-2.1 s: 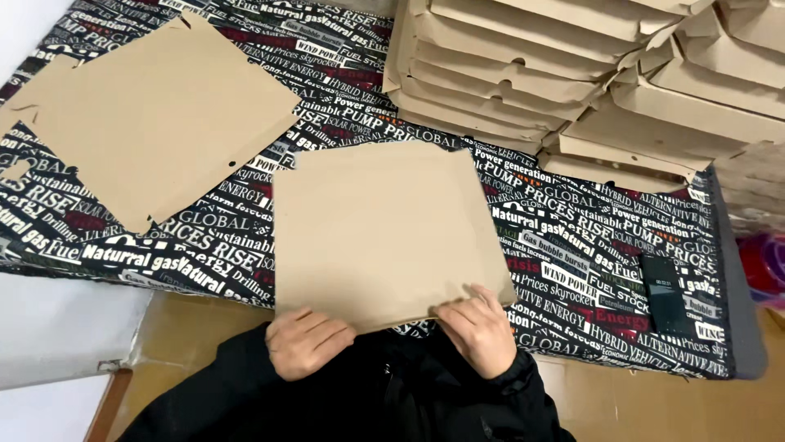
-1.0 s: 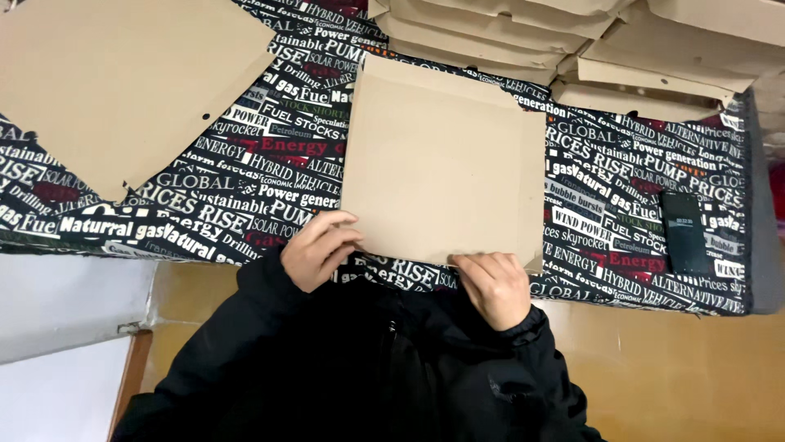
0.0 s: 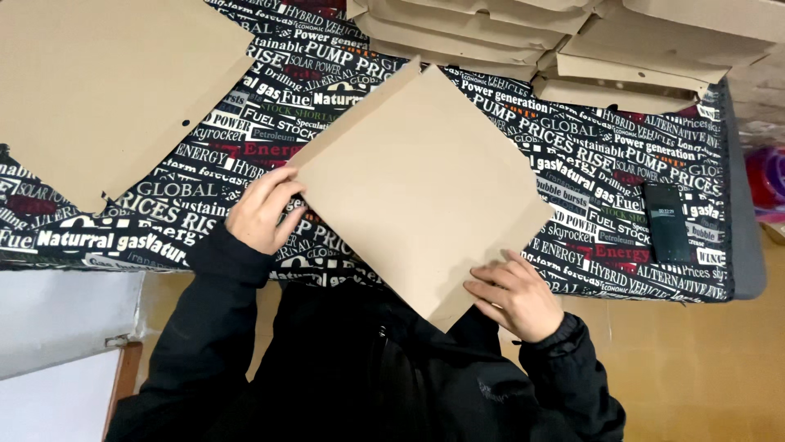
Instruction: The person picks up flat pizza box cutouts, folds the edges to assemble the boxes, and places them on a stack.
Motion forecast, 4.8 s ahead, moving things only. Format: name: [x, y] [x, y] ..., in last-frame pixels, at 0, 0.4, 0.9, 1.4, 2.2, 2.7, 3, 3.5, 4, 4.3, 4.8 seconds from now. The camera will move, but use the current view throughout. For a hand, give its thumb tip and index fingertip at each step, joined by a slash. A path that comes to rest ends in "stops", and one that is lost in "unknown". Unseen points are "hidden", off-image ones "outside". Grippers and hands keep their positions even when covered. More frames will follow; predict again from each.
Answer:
brown cardboard pizza box base: [421, 193] [469, 176] [456, 165] [451, 165] [440, 154] [446, 136] [447, 145] [411, 143] [381, 147] stops
brown cardboard pizza box lid with holes: [98, 86] [98, 86] [98, 86] [98, 86] [98, 86] [98, 86] [98, 86] [98, 86] [80, 80] [117, 147] [87, 140]
left hand: [304, 204]/[303, 190] [374, 277]/[388, 248] [373, 250]/[366, 247] [369, 254]/[365, 253] [359, 239]/[350, 240] [373, 217]/[368, 206] [360, 227]/[357, 216] [268, 198]/[254, 175] [136, 188]/[136, 196] [188, 246]/[192, 244] [119, 279]/[126, 255]
right hand: [472, 296]/[466, 285] [434, 265]/[438, 262] [414, 252]/[417, 251] [411, 254]/[413, 252] [527, 220]/[540, 218] [534, 190]/[541, 179] [532, 200]/[537, 188] [501, 202]/[515, 184] [428, 210]/[429, 186] [262, 257]/[235, 226] [194, 210]/[217, 199]

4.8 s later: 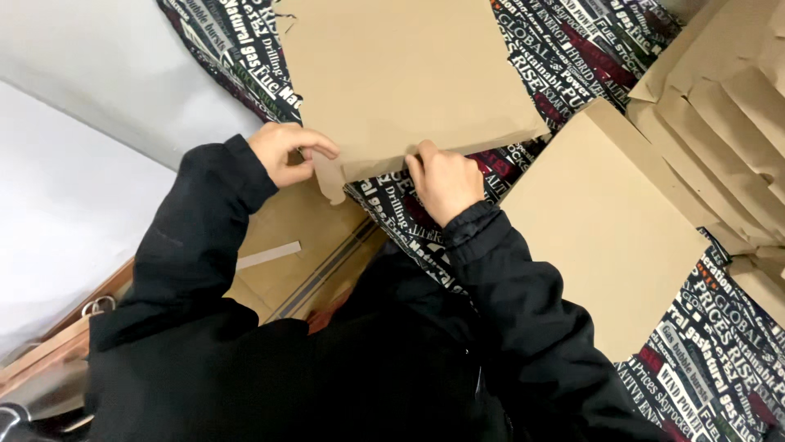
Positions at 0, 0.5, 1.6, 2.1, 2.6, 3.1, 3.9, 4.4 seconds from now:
brown cardboard pizza box lid with holes: [399, 64] [405, 56] [443, 46] [673, 283] [655, 302] [651, 291] [587, 267] [568, 286]
left hand: [319, 170]/[339, 157] [331, 186]/[340, 165] [326, 141]/[322, 134] [416, 227]/[427, 235] [427, 251]/[440, 255] [431, 252]/[446, 260] [515, 151]/[537, 114] [601, 104]/[642, 95]
right hand: [408, 162]/[426, 165] [416, 143]/[429, 148] [506, 186]/[525, 157] outside outside outside [717, 362]/[739, 341] [654, 337]/[662, 317]

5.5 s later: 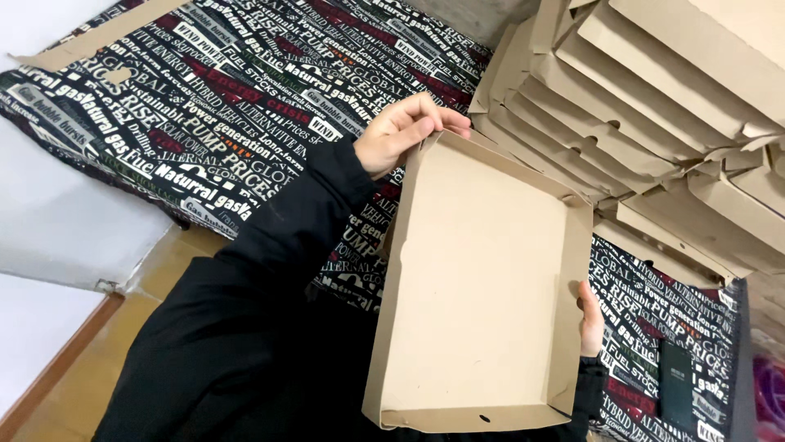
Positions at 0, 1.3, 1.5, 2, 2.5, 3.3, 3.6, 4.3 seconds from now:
brown cardboard pizza box base: hidden [493, 230] [494, 243] [508, 257] hidden hidden hidden hidden
brown cardboard pizza box lid with holes: [486, 282] [778, 324] [735, 317] [664, 263] [514, 243] [506, 243] [508, 240] [535, 258]
left hand: [434, 119]/[445, 129] [395, 277]/[390, 275] [379, 281]/[379, 279] [409, 288]/[408, 283] [411, 281]/[406, 270] [401, 285]/[407, 238] [404, 294]/[414, 242] [414, 299]/[427, 274]
right hand: [580, 295]/[571, 290] outside [694, 410]/[745, 424] [611, 344]/[650, 342] [474, 315]/[474, 291] [463, 318]/[457, 299] [503, 331]/[537, 310] [573, 401]/[600, 387]

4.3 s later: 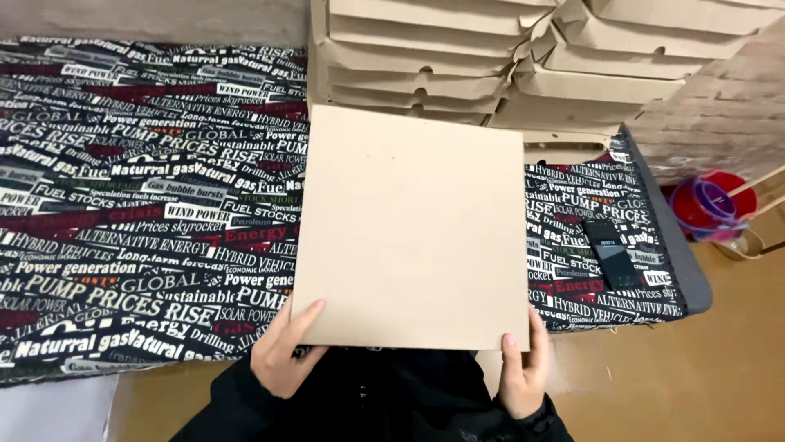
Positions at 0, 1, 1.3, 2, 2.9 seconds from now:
brown cardboard pizza box lid with holes: [413, 231] outside outside outside hidden
left hand: [327, 330]/[318, 305] outside outside [380, 183]/[361, 139] [320, 184]/[345, 159]
right hand: [511, 334]/[530, 307] outside outside [423, 169]/[434, 148] [423, 188]/[424, 161]

